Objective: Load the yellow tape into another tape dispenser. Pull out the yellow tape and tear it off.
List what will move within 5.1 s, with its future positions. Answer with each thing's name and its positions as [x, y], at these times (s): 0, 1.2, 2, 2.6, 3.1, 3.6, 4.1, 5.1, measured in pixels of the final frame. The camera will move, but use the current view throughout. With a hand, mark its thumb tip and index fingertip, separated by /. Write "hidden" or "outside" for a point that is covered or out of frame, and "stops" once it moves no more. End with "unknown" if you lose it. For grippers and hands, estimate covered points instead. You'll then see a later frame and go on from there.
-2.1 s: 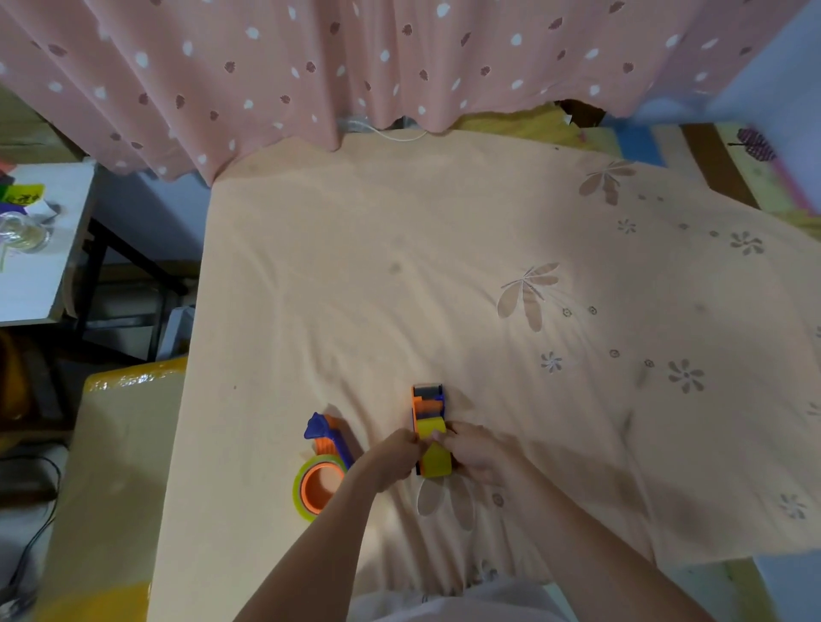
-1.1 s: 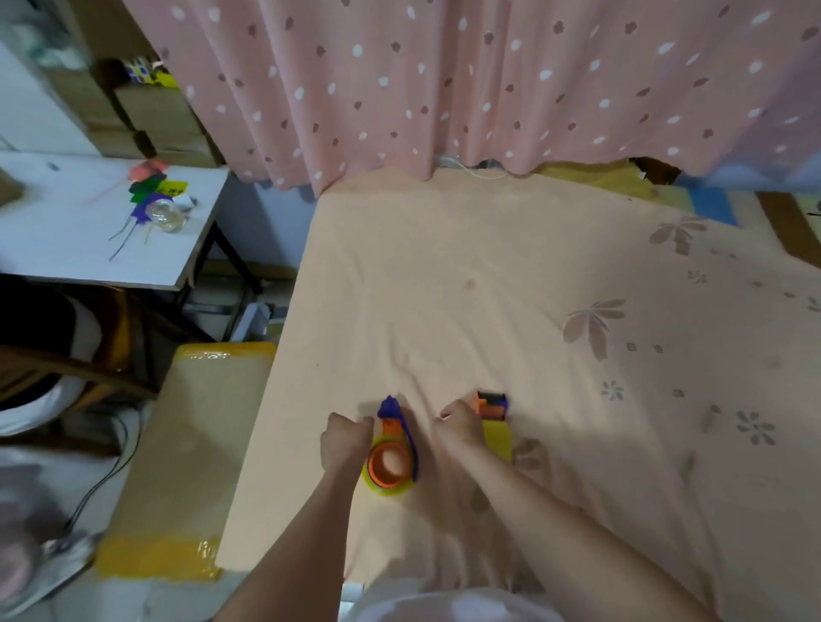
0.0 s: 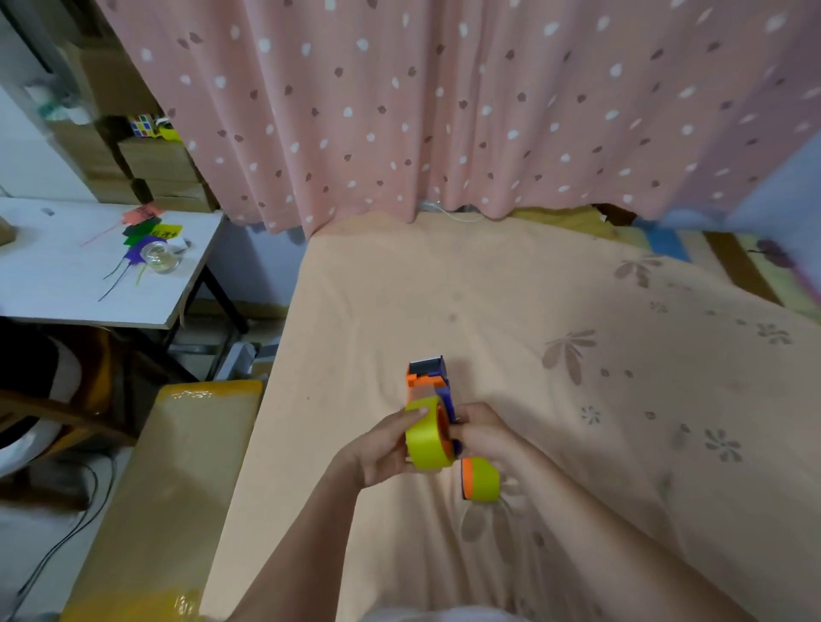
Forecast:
orange and blue tape dispenser with yellow tape: [430, 418] [468, 417] [468, 416] [468, 412] [466, 412] [471, 416] [474, 423] [466, 424]
left hand: [431, 409]/[439, 411] [488, 407]/[478, 401] [486, 410]/[471, 401] [485, 394]/[470, 397] [482, 414]/[466, 397] [488, 435]/[466, 395] [493, 453]/[470, 401] [474, 438]/[479, 409]
right hand: [449, 437]/[434, 427] [470, 392]/[468, 398] [480, 382]/[482, 390] [483, 363]/[482, 373] [507, 350]/[492, 356] [509, 335]/[498, 348] [487, 331]/[481, 339] [498, 331]/[503, 335]

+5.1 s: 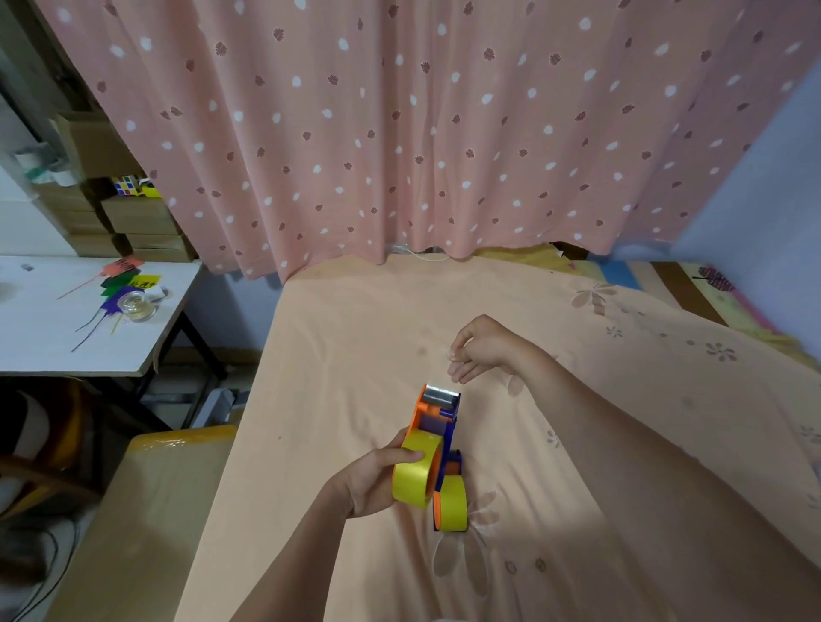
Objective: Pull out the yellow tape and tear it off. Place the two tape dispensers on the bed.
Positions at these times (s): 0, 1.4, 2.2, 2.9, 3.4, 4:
orange and blue tape dispenser with yellow tape: [425, 449] [396, 412] [394, 418] [372, 479] [345, 502] [346, 503]
left hand: [430, 460]/[438, 434] [381, 396]/[432, 420] [382, 399]/[424, 422] [370, 448]/[387, 466] [347, 478]/[354, 492] [349, 480]/[352, 493]
right hand: [452, 359]/[455, 362] [447, 373]/[445, 372] [429, 398]/[416, 402] [377, 479]/[374, 471] [355, 504]/[354, 502] [356, 503]/[346, 508]

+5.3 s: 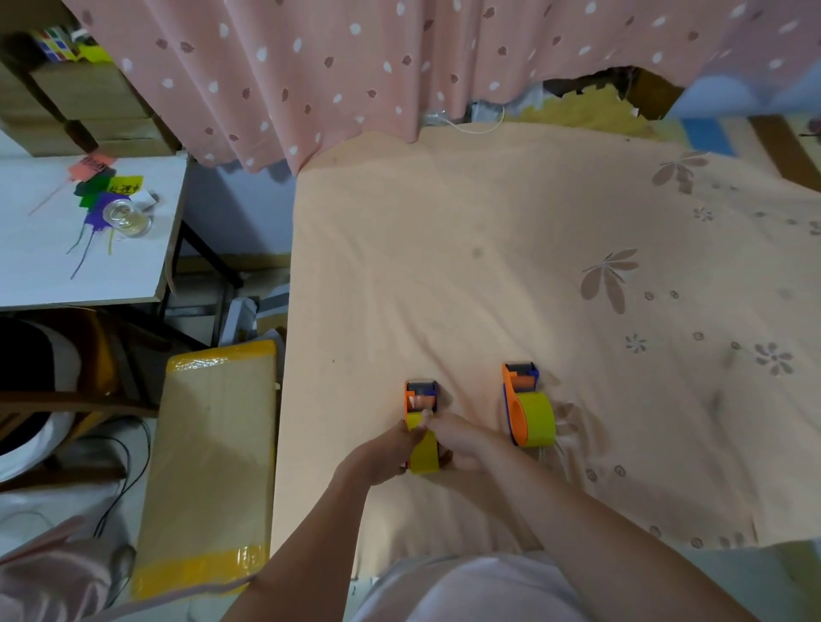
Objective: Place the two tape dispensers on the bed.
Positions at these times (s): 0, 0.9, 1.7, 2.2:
left hand: [430, 411]/[430, 419] [427, 411]/[435, 427] [422, 429]/[431, 437] [425, 425]/[421, 428]

